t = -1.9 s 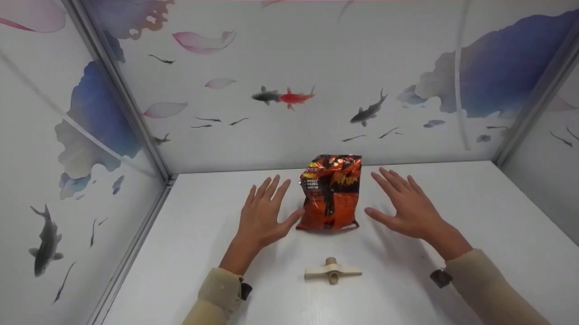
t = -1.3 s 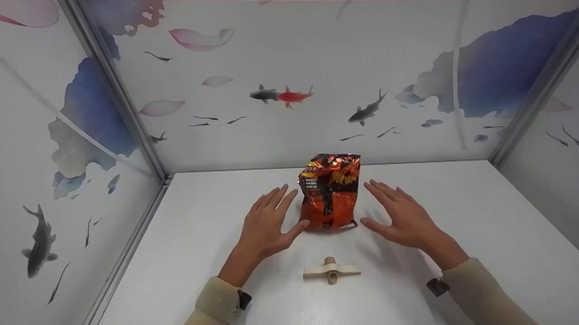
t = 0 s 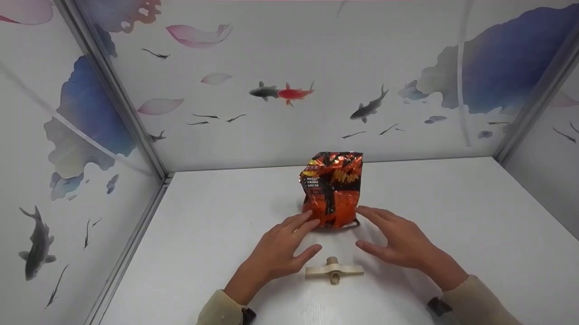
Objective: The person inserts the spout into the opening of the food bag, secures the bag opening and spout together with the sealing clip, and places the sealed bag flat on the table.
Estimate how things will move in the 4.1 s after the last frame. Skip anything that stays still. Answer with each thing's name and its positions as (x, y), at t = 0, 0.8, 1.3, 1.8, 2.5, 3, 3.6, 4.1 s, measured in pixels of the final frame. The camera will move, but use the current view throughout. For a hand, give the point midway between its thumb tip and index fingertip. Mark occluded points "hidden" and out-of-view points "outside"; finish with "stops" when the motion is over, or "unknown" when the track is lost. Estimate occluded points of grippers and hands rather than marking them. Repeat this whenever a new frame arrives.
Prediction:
cream plastic sealing clip: (334, 269) (334, 269) (334, 269) (334, 269) (334, 260) (333, 252) (337, 248) (338, 247)
beige capped spout: (333, 265) (333, 265) (333, 265) (333, 264) (333, 254) (332, 245) (331, 241) (329, 241)
left hand: (324, 234) (329, 248) (328, 263) (325, 271) (326, 261) (330, 251) (338, 244) (337, 244)
right hand: (359, 226) (353, 242) (357, 266) (359, 273) (359, 263) (358, 252) (355, 250) (354, 248)

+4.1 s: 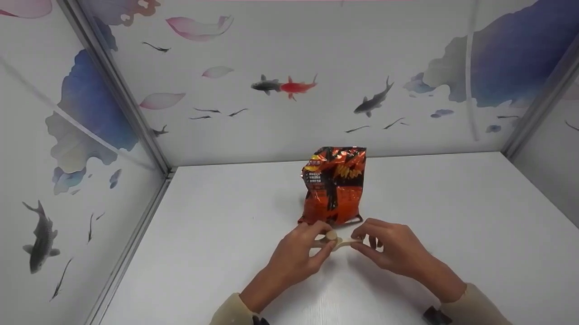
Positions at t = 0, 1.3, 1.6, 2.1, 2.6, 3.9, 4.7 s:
cream plastic sealing clip: (340, 243) (341, 242) (340, 242) (336, 246) (336, 247) (336, 259) (334, 259)
beige capped spout: (331, 237) (332, 236) (330, 235) (327, 232) (329, 232) (326, 230) (321, 225)
left hand: (339, 239) (340, 240) (338, 238) (334, 233) (335, 232) (333, 230) (328, 225)
right hand: (356, 245) (357, 242) (357, 239) (355, 250) (355, 253) (360, 269) (362, 243)

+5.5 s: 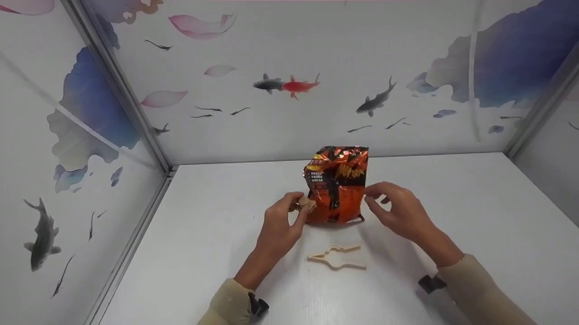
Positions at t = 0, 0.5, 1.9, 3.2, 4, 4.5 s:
orange snack bag: (336, 185) (336, 185) (337, 188) (336, 192) (332, 195) (330, 204)
beige capped spout: (306, 204) (297, 190) (293, 173) (303, 178) stops
left hand: (312, 203) (300, 187) (293, 171) (308, 176) stops
right hand: (368, 198) (368, 172) (363, 155) (361, 159) (341, 162) (324, 176)

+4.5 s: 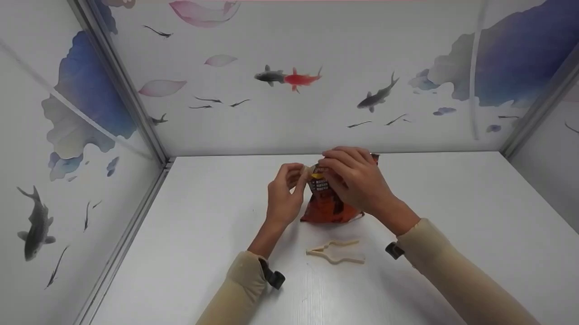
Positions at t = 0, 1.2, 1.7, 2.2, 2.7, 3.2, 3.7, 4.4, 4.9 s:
left hand: (310, 171) (311, 171) (312, 171) (315, 171) (315, 173) (314, 171) (309, 182) (319, 216) (319, 250)

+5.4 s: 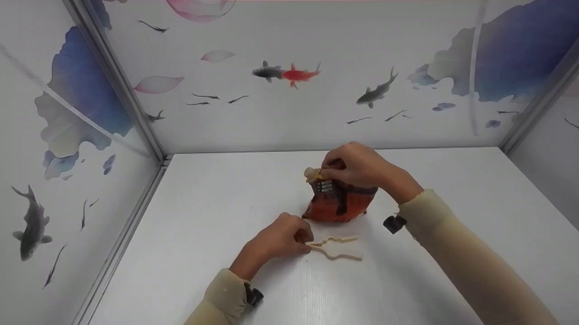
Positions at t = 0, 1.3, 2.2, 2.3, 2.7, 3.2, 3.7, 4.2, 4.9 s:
cream plastic sealing clip: (332, 247) (308, 222) (284, 205) (285, 203) (290, 196) (296, 193) (301, 189) (305, 188) (314, 187)
left hand: (315, 246) (290, 224) (269, 212) (269, 210) (274, 204) (280, 201) (286, 197) (292, 196) (302, 194)

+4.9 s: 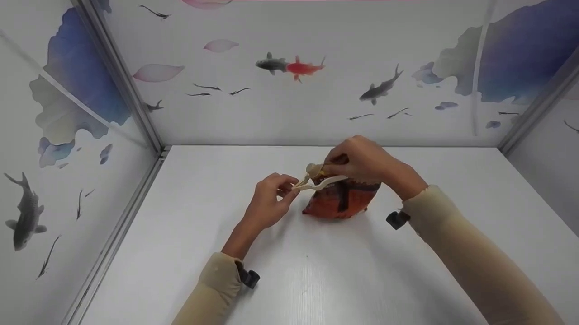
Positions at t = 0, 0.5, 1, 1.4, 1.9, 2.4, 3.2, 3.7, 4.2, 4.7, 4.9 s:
left hand: (304, 189) (306, 186) (307, 186) (307, 186) (308, 187) (310, 187) (317, 180) (331, 175) stops
right hand: (328, 173) (328, 174) (328, 173) (330, 172) (331, 164) (334, 162) (336, 167) stops

